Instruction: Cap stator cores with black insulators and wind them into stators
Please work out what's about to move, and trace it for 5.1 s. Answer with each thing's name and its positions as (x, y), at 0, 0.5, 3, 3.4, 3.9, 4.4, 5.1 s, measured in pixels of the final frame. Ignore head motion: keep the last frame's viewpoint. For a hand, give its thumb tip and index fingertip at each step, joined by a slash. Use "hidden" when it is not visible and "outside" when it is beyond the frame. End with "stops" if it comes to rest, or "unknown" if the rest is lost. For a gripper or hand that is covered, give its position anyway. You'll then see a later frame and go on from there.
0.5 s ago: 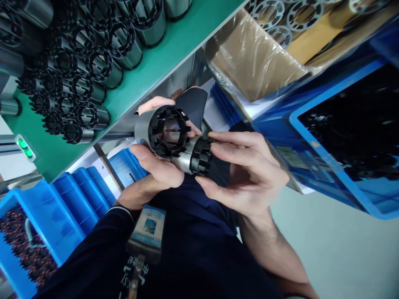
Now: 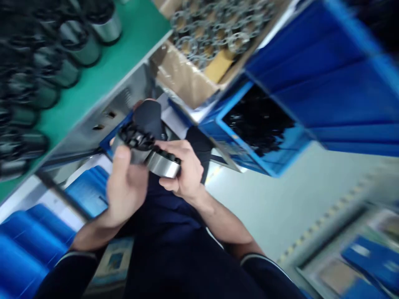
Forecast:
steel stator core: (131, 145) (161, 154) (159, 161) (145, 141) (136, 138) (129, 136) (130, 139)
steel stator core: (163, 164) (167, 182) hidden (154, 170) (151, 169) (145, 167) (145, 170)
black plastic insulator ring: hidden hidden (170, 161) (157, 140) (149, 136) (142, 133) (143, 137)
black plastic insulator ring: hidden hidden (180, 187) (211, 177) (169, 170) (160, 166) (162, 168)
left hand: (120, 138)/(140, 138) (154, 137)/(173, 147) (157, 170)/(163, 139) (130, 140)/(151, 129) (104, 141)/(155, 151) (96, 138)/(154, 153) (103, 138)/(150, 152)
right hand: (157, 188)/(158, 146) (181, 157)/(184, 147) (155, 180)/(168, 150) (183, 157)/(182, 140) (168, 168)/(169, 163) (158, 186)/(164, 152) (164, 183)/(160, 174)

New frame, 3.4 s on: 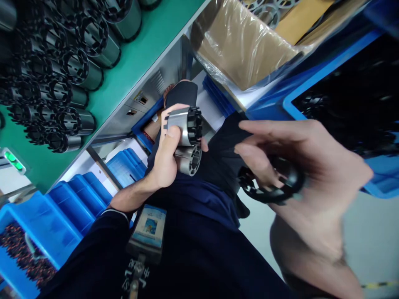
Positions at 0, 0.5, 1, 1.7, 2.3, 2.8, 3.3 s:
steel stator core: (180, 126) (173, 122) (166, 119) (165, 123) (168, 126) (170, 128) (121, 89)
steel stator core: (188, 159) (187, 158) (182, 156) (179, 159) (179, 160) (178, 161) hidden
black plastic insulator ring: (195, 125) (188, 120) (181, 116) (180, 121) (182, 124) (183, 126) hidden
black plastic insulator ring: (272, 179) (208, 162) (198, 157) (197, 159) (198, 160) (188, 160) hidden
left hand: (166, 124)/(188, 113) (140, 124)/(191, 139) (134, 118)/(191, 140) (139, 121)/(187, 139) unknown
right hand: (228, 148)/(231, 126) (204, 159)/(211, 154) (191, 177)/(208, 140) (197, 175)/(197, 165) (195, 175)/(194, 160) (184, 174)/(185, 151) (192, 171)/(182, 164)

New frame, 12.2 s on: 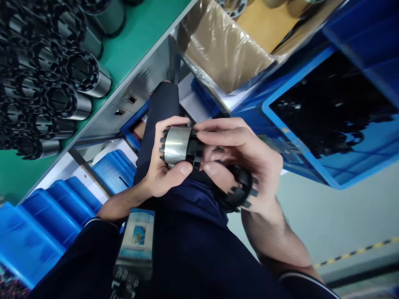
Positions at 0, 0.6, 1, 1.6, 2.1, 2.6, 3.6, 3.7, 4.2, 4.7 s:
steel stator core: (178, 145) (141, 163) (118, 192) (108, 232) (113, 220) (100, 208) (88, 174) (91, 172) (95, 163) (99, 158)
steel stator core: hidden hidden (129, 220) (122, 264) (128, 245) (119, 222) (105, 188) (108, 186) (113, 181) (118, 177)
black plastic insulator ring: (196, 149) (152, 167) (121, 203) (116, 237) (110, 230) (102, 208) (88, 168) (91, 166) (96, 157) (101, 152)
black plastic insulator ring: (238, 188) (171, 199) (143, 238) (138, 270) (127, 248) (104, 209) (110, 179) (110, 179) (108, 180) (115, 176)
left hand: (188, 170)/(185, 122) (141, 186)/(149, 135) (109, 214)/(123, 164) (111, 263)/(113, 205) (107, 237)/(120, 199) (110, 252)/(99, 189) (64, 178)/(102, 165) (70, 174)/(102, 163) (84, 162)/(96, 156) (83, 157)/(103, 149)
right hand: (192, 169)/(196, 138) (160, 185)/(143, 172) (138, 220)/(106, 207) (141, 237)/(93, 270) (133, 234)/(89, 243) (118, 212)/(75, 205) (121, 180)/(98, 179) (121, 178)/(95, 176) (120, 190)/(96, 176) (130, 188)/(101, 174)

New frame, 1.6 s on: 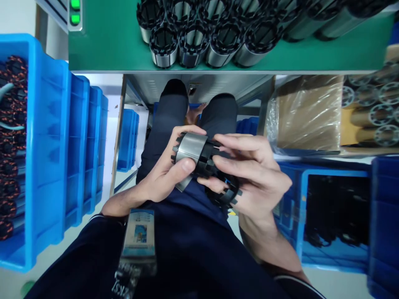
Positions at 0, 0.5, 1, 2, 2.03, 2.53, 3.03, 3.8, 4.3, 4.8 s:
steel stator core: (190, 150) (176, 148) (179, 131) (167, 100) (169, 101) (178, 98) (187, 97) (193, 101) (204, 115) outside
steel stator core: (183, 182) (176, 176) (175, 155) (173, 122) (174, 123) (180, 124) (189, 124) (192, 129) (205, 139) hidden
black plastic insulator ring: (208, 158) (190, 151) (191, 131) (173, 96) (174, 97) (185, 94) (195, 94) (200, 98) (216, 122) hidden
black plastic insulator ring: (224, 191) (207, 173) (214, 131) (195, 118) (197, 118) (191, 118) (200, 120) (204, 124) hidden hidden
left hand: (191, 172)/(204, 136) (172, 155)/(189, 140) (180, 166)/(183, 117) (154, 84)/(177, 104) (157, 86)/(179, 104) (169, 88)/(188, 93) (178, 84)/(197, 94) (171, 91)/(206, 97) (199, 107)/(218, 104) outside
right hand: (197, 177)/(221, 159) (183, 171)/(192, 142) (189, 146)/(189, 107) (197, 127)/(191, 109) (198, 126)/(192, 105) (187, 134)/(191, 106) (193, 140)/(204, 107) (191, 153)/(205, 114) (256, 86)/(235, 27) (336, 93)/(362, 63)

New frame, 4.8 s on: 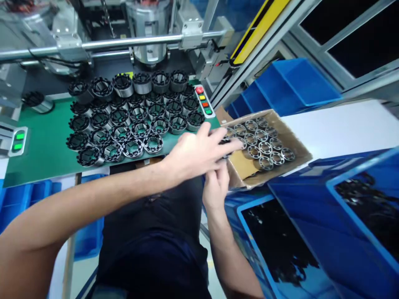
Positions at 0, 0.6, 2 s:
steel stator core: (223, 148) (193, 136) hidden
left hand: (220, 156)/(232, 143) (198, 147)/(191, 122) (73, 197)/(32, 204)
right hand: (205, 165)/(209, 146) (190, 153)/(205, 133) (147, 168)/(150, 166)

